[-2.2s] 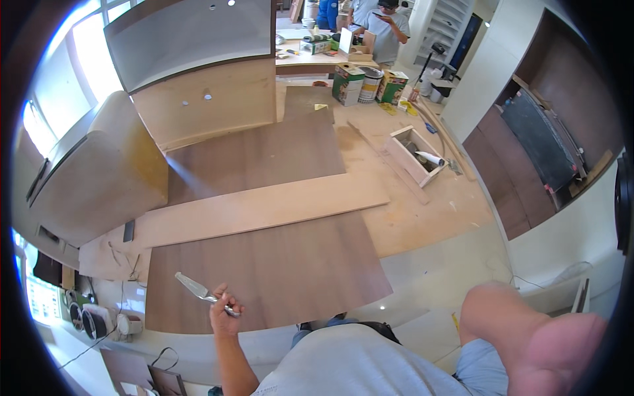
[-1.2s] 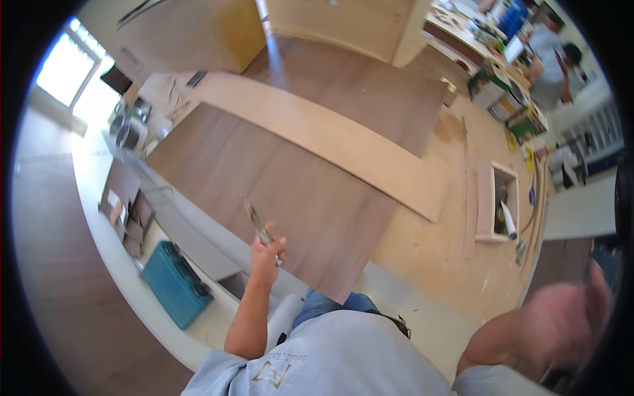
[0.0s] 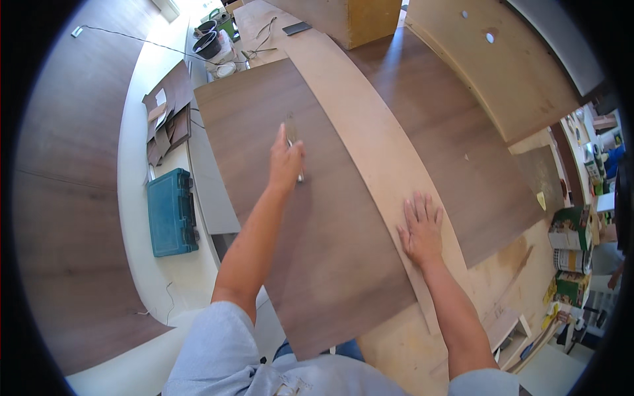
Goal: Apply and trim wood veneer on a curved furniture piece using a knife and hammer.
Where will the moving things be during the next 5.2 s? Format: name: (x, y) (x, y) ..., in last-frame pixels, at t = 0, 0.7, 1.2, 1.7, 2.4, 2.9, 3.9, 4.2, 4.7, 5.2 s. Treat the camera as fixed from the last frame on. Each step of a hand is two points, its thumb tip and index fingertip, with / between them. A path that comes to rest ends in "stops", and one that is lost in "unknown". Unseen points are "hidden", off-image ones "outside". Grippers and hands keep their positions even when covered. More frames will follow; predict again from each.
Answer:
metal utility knife: (294, 145) (289, 73) (296, 72) (307, 74) (283, 76) (303, 99) (327, 153) (323, 146) (331, 152) (331, 154)
long pale plywood strip: (374, 139) (374, 139) (374, 139) (374, 139) (374, 139) (374, 139) (374, 139) (405, 207) (413, 216) (420, 224)
left hand: (303, 141)/(288, 121) (294, 66)/(291, 63) (296, 66)/(289, 64) (300, 71)/(294, 68) (282, 71)/(288, 64) (311, 85)/(303, 85) (336, 155)/(330, 150) (335, 152)/(327, 144) (341, 151)/(335, 147) (341, 149)/(334, 145)

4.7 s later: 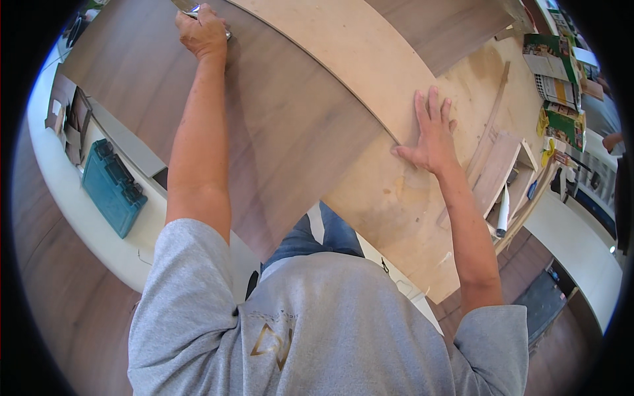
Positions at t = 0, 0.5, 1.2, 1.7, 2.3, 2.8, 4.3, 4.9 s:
metal utility knife: (196, 12) (198, 14) (229, 30) (187, 17) outside outside outside outside
long pale plywood strip: (332, 31) (348, 41) (352, 39) outside stops
left hand: (207, 4)/(200, 5) (206, 2)/(198, 5) (201, 4)/(192, 4) (190, 4)/(169, 8) outside outside outside outside

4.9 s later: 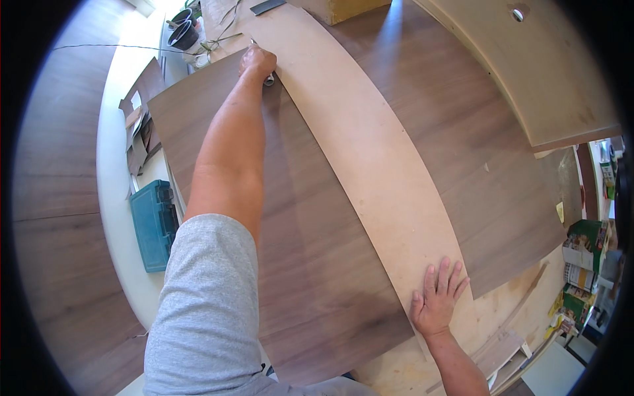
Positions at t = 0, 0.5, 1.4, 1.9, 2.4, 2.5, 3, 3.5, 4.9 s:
metal utility knife: (262, 61) (266, 71) (265, 71) (262, 63) (274, 85) (280, 94) (321, 167) (301, 142) (369, 256)
left hand: (265, 55)/(256, 51) (269, 63)/(261, 58) (267, 61)/(255, 54) (264, 55)/(257, 52) (275, 75)/(265, 69) (281, 84)/(269, 76) (323, 156)/(299, 137) (307, 137)/(285, 117) (376, 248)/(348, 220)

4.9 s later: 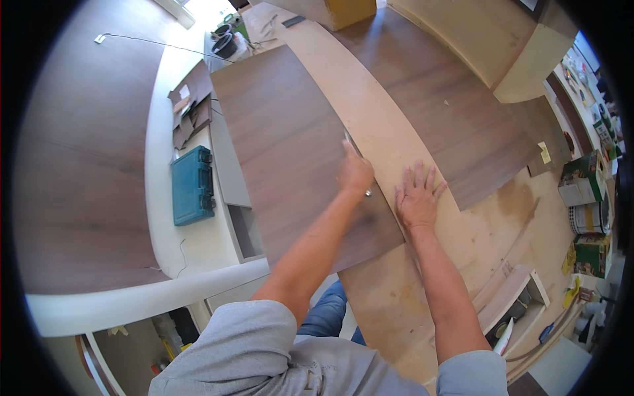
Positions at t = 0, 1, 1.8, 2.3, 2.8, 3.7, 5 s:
metal utility knife: (358, 165) (364, 170) (382, 200) (403, 242) (397, 246) (350, 152) (332, 134)
left hand: (361, 155)/(340, 137) (369, 164)/(346, 146) (388, 193)/(362, 171) (411, 239)/(384, 217) (403, 239)/(382, 216) (358, 146)/(339, 135) (324, 124)/(314, 107)
right hand: (400, 183)/(410, 162) (409, 189)/(417, 169) (421, 227)/(427, 204) (422, 224)/(426, 201) (427, 225)/(432, 202) (421, 229)/(425, 206) (419, 229)/(423, 205)

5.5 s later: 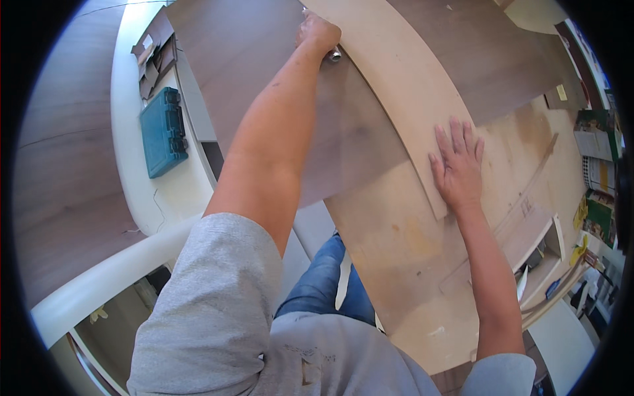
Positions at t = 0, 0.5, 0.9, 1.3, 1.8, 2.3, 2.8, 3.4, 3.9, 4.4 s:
metal utility knife: (321, 36) (385, 128) (414, 198) (367, 149) (291, 15) (320, 25) (332, 65) outside outside outside
left hand: (329, 28)/(305, 16) (396, 127)/(359, 93) (421, 201)/(396, 162) (365, 131)/(344, 98) (293, 6)/outside (294, 9)/(279, 0) (332, 43)/(314, 33) outside outside outside
right hand: (435, 153)/(440, 125) (430, 143)/(435, 116) (428, 140)/(434, 113) (435, 151)/(442, 123) (432, 161)/(438, 133) (424, 157)/(428, 127) (432, 155)/(439, 126) (437, 170)/(443, 142) stops

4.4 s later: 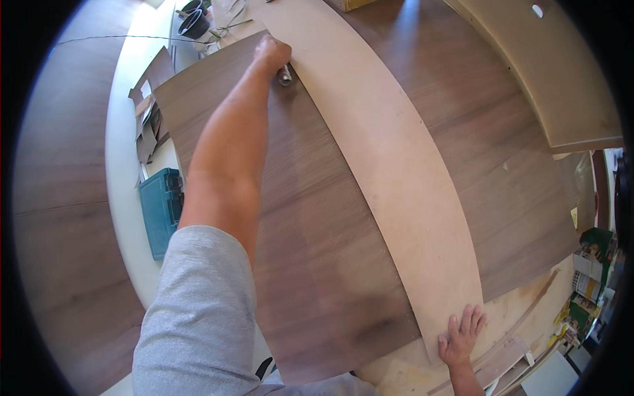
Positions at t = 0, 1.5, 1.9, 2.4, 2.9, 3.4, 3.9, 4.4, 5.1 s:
metal utility knife: (279, 62) (366, 254) (290, 101) (279, 57) (274, 55) (332, 121) (402, 298) (418, 349) (255, 288)
dark wood veneer sheet: (297, 208) (297, 208) (297, 208) (297, 208) (297, 208) (297, 208) (297, 208) (297, 208) (311, 213)
left hand: (287, 51)/(280, 49) (373, 241)/(355, 214) (287, 85)/(280, 74) (281, 57)/(280, 53) (276, 41)/(274, 44) (323, 105)/(313, 94) (411, 287)/(388, 265) (422, 347)/(409, 327) (255, 282)/(266, 274)
right hand: (443, 334)/(454, 312) (440, 322)/(452, 303) (440, 327)/(451, 306) (444, 334)/(455, 312) (443, 334)/(454, 313) (443, 330)/(453, 310) (443, 318)/(454, 300) unknown

